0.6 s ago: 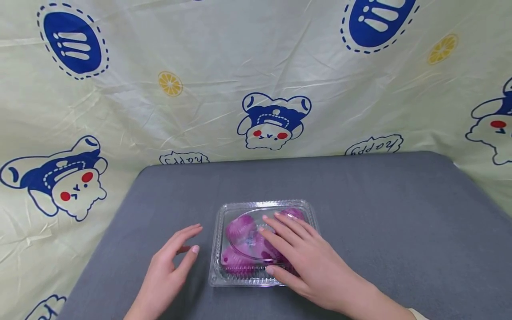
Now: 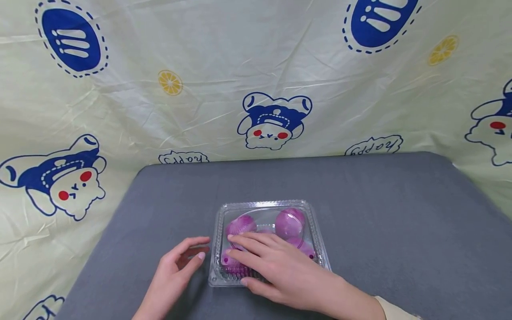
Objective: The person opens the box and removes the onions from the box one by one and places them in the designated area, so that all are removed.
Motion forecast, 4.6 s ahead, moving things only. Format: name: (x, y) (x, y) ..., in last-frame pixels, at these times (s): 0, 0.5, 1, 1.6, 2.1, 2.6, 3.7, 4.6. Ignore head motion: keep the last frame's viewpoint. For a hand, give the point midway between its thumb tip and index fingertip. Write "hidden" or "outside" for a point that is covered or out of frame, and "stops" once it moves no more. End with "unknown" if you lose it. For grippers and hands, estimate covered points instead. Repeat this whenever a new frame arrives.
clear plastic box's hinged lid: (268, 238) (268, 238) (267, 237) (266, 235) (266, 234) (267, 232) (266, 228) (265, 227)
left hand: (218, 244) (221, 251) (221, 253) (223, 256) (224, 258) (224, 255) (223, 252) (224, 247)
right hand: (243, 265) (226, 273) (221, 277) (222, 280) (227, 277) (227, 276) (223, 271) (240, 260)

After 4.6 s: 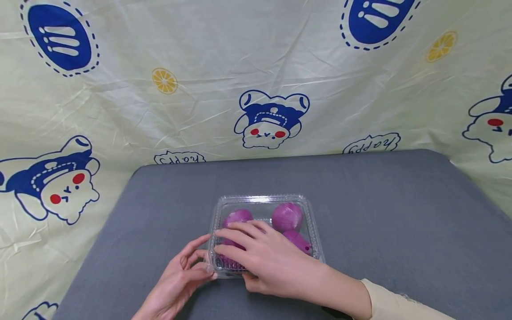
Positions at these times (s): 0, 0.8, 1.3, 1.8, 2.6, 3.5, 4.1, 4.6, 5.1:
clear plastic box's hinged lid: (263, 228) (263, 227) (263, 228) (264, 228) (263, 216) (260, 210) (258, 186) (257, 173) (255, 166)
right hand: (238, 262) (273, 251) (282, 253) (284, 253) (289, 244) (316, 233) (315, 184) (317, 160) (309, 152)

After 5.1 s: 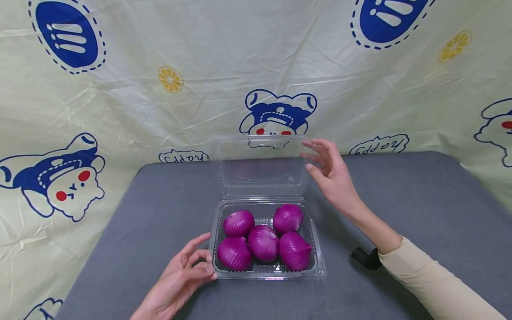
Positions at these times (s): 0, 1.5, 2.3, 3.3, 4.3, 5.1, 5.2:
clear plastic box's hinged lid: (261, 166) (260, 175) stops
right hand: (316, 153) (309, 175) (312, 183) (296, 214) (295, 219) stops

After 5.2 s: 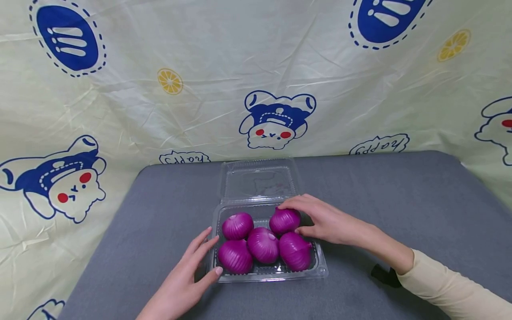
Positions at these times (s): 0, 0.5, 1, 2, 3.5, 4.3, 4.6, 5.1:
purple onion: (285, 221) (286, 216) (296, 205) (322, 213) (346, 199) (349, 201) stops
right hand: (294, 220) (296, 216) (308, 207) (328, 213) (349, 200) (351, 199) (350, 198) (351, 195)

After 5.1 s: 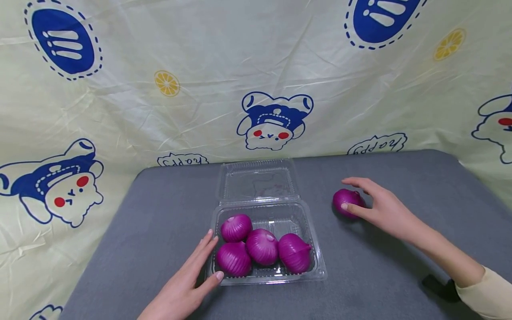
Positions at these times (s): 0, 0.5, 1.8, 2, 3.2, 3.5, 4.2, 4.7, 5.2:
purple onion: (294, 252) (294, 252) (294, 252) (294, 253) (294, 251) (294, 249) (295, 236) (303, 225) (315, 219)
right hand: (349, 195) (336, 212) (299, 249) (298, 250) (296, 249) (296, 247) (297, 236) (306, 226) (320, 221)

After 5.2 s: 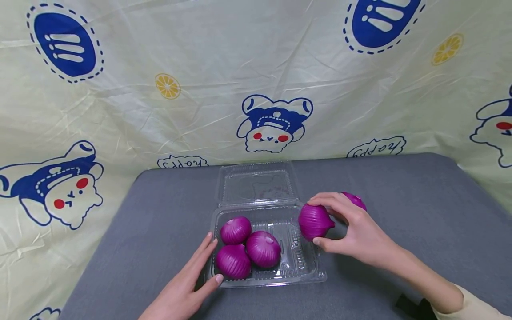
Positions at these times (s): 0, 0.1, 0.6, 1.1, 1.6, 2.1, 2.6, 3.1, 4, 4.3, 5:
purple onion: (314, 222) (318, 221) (341, 208) (360, 202) (377, 196) (390, 199) (388, 205) (383, 207) stops
right hand: (319, 224) (322, 223) (345, 209) (364, 200) (383, 193) (396, 195) (390, 201) (385, 201) (387, 200) (386, 199) (347, 220)

